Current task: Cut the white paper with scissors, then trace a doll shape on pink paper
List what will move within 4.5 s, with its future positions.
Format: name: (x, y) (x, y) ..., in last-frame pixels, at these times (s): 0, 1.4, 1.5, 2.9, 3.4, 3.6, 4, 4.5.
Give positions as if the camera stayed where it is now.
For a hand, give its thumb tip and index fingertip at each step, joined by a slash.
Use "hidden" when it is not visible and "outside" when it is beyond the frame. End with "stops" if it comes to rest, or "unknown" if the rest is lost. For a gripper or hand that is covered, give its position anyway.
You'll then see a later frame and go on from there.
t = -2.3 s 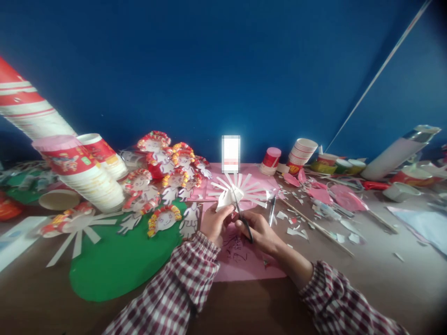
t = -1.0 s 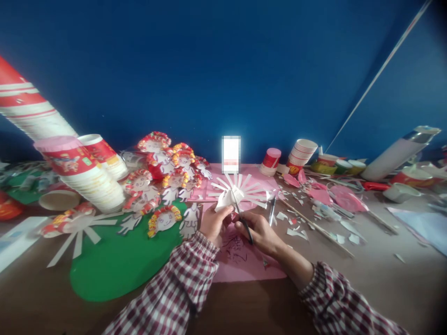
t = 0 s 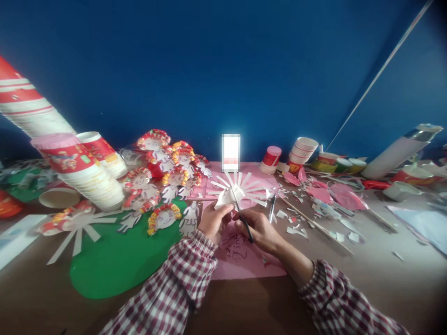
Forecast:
white paper cup piece: (229, 197) (235, 199) (235, 198) (236, 201) stops

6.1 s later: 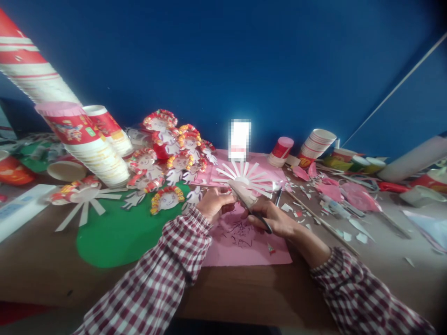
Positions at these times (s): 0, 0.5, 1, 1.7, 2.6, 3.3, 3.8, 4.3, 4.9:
right hand: (247, 219)/(244, 222) (249, 215)/(248, 221) (250, 214)/(249, 222) (249, 217)/(253, 226) (246, 214)/(252, 222) (247, 215)/(256, 224) (247, 215)/(257, 225) (246, 215)/(256, 224) (249, 214)/(251, 223)

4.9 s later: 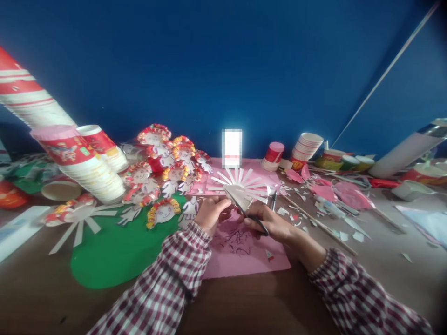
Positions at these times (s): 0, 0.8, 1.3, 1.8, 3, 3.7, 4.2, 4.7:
left hand: (234, 200)/(233, 202) (236, 201)/(234, 204) (236, 201)/(235, 205) (235, 200)/(236, 205) (237, 202)/(235, 207) (237, 202)/(235, 209) (231, 196)/(227, 196) (228, 194)/(224, 196)

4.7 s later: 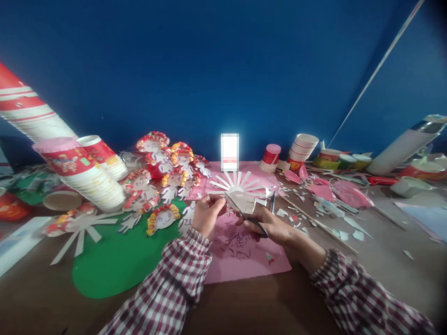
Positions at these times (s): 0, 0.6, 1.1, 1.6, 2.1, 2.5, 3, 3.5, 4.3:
white paper cup piece: (242, 202) (240, 199) (241, 201) (242, 202) (242, 201) (239, 197) (238, 195) (234, 193) (233, 193)
left hand: (226, 198)/(222, 200) (229, 200)/(223, 201) (231, 203)/(225, 203) (231, 203)/(222, 204) (230, 202)/(220, 204) (232, 201)/(227, 196) (231, 201)/(226, 205) (234, 203)/(233, 204) (234, 203)/(233, 201)
right hand: (243, 224)/(240, 229) (243, 223)/(238, 228) (243, 225)/(238, 226) (243, 226)/(239, 229) (242, 224)/(237, 227) (241, 224)/(235, 222) (242, 223)/(234, 221) (242, 222)/(235, 220) (240, 222)/(237, 218)

